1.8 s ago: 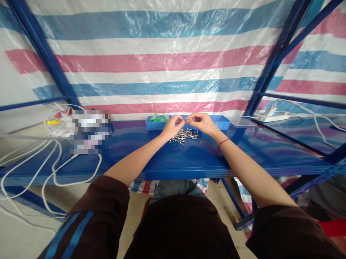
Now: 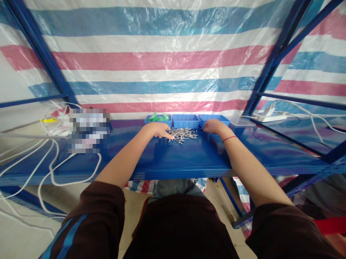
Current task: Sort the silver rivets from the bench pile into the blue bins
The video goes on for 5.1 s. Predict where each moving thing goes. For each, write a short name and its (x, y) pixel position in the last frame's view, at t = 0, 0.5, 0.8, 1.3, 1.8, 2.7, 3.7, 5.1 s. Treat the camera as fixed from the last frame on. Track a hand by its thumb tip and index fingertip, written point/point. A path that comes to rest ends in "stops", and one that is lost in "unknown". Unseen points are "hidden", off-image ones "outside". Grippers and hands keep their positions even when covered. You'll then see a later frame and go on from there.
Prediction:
left hand: (173, 139)/(170, 135) (177, 133)/(176, 133) (184, 133)/(183, 130) (186, 127)/(185, 129) (185, 126)/(186, 127) (167, 128)/(170, 127) (166, 133)/(166, 135) (180, 124)/(182, 127)

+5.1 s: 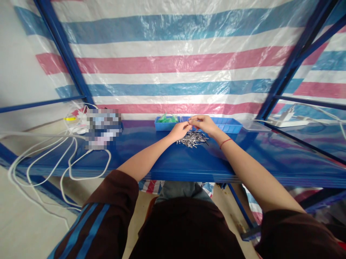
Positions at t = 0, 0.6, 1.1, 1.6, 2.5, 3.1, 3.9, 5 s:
left hand: (191, 126)/(192, 129) (190, 124)/(190, 123) (191, 133)/(190, 132) (189, 136)/(189, 135) (192, 125)/(193, 126) (189, 121)/(189, 121) (191, 120)/(191, 121) (194, 137)/(194, 138)
right hand: (189, 122)/(189, 122) (190, 122)/(190, 123) (218, 115)/(218, 117) (205, 118)/(205, 122) (191, 122)/(192, 124) (191, 126)/(191, 127) (192, 125)/(192, 125) (214, 115)/(212, 113)

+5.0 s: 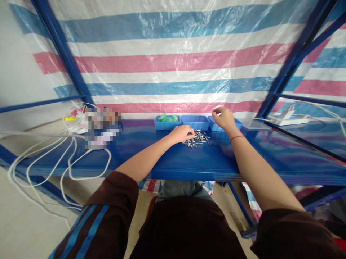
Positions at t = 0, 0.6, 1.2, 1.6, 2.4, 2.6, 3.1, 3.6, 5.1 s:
left hand: (194, 136)/(194, 137) (191, 122)/(191, 124) (195, 124)/(196, 126) (192, 121)/(191, 121) (194, 137)/(195, 138) (193, 137)/(193, 138) (194, 124)/(194, 126) (194, 121)/(194, 122) (200, 142)/(198, 138)
right hand: (214, 113)/(212, 112) (195, 123)/(196, 125) (194, 121)/(195, 121) (195, 120)/(195, 121) (219, 112)/(220, 112) (213, 114)/(212, 114) (196, 125)/(195, 125) (195, 123)/(194, 123) (219, 114)/(220, 116)

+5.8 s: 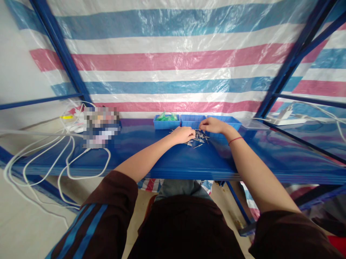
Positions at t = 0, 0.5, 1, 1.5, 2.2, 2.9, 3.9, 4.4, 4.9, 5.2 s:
left hand: (194, 136)/(194, 138) (194, 123)/(196, 126) (195, 124)/(197, 126) (193, 123)/(192, 123) (194, 132)/(194, 132) (201, 146)/(196, 132) (195, 128)/(195, 131) (193, 121)/(193, 122) stops
right hand: (201, 129)/(201, 132) (196, 123)/(194, 123) (195, 122)/(194, 122) (196, 122)/(194, 122) (220, 117)/(219, 116) (197, 140)/(195, 136) (195, 126)/(197, 125) (197, 125)/(196, 124) (196, 125)/(193, 124) (196, 126)/(192, 123)

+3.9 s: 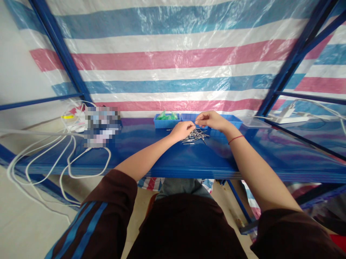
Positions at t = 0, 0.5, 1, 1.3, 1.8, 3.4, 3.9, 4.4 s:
left hand: (195, 127)/(195, 130) (193, 120)/(193, 121) stops
right hand: (195, 124)/(197, 123) (197, 124)/(196, 123) (197, 124)/(194, 122) (196, 125)/(192, 122) (197, 125)/(196, 124) (200, 128)/(198, 130) (200, 122)/(196, 117) (202, 121)/(197, 121)

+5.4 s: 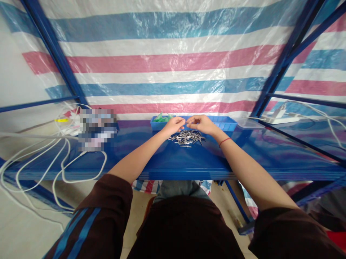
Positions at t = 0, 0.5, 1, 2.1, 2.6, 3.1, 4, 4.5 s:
left hand: (184, 121)/(186, 122) (187, 120)/(189, 122) (188, 120)/(188, 121) (185, 148)/(182, 134) (187, 138)/(189, 134) (191, 126)/(190, 124) (190, 119)/(191, 119) (189, 119)/(190, 120)
right hand: (187, 126)/(186, 125) (187, 122)/(188, 121) (190, 122)/(189, 124) (201, 142)/(202, 140) (200, 132)/(199, 133) (195, 124)/(195, 124) (194, 121)/(196, 120) (193, 118)/(195, 119)

